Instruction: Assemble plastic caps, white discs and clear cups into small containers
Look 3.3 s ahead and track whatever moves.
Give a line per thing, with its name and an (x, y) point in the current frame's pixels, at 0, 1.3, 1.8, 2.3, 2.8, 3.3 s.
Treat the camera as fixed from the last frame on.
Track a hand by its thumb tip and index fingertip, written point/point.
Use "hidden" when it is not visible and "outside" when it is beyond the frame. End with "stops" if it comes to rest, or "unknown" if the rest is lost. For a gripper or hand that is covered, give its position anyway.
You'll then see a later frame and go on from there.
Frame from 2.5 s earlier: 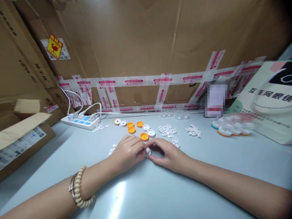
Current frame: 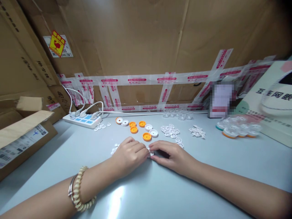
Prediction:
left hand: (148, 152)/(147, 154) (148, 154)/(150, 153) (147, 155)/(149, 155) (146, 155)/(150, 154) (124, 137)/(125, 139) (127, 149)/(127, 151)
right hand: (153, 157)/(149, 154) (154, 156)/(151, 154) (153, 155)/(151, 157) (155, 155)/(151, 154) (155, 154)/(150, 148) (154, 155)/(151, 153)

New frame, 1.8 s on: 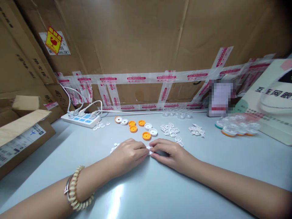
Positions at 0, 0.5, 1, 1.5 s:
left hand: (147, 154)/(149, 154) (146, 154)/(150, 154) (123, 136)/(124, 138) (126, 149)/(126, 150)
right hand: (153, 154)/(151, 156) (154, 154)/(151, 153) (155, 153)/(149, 147) (154, 155)/(150, 153)

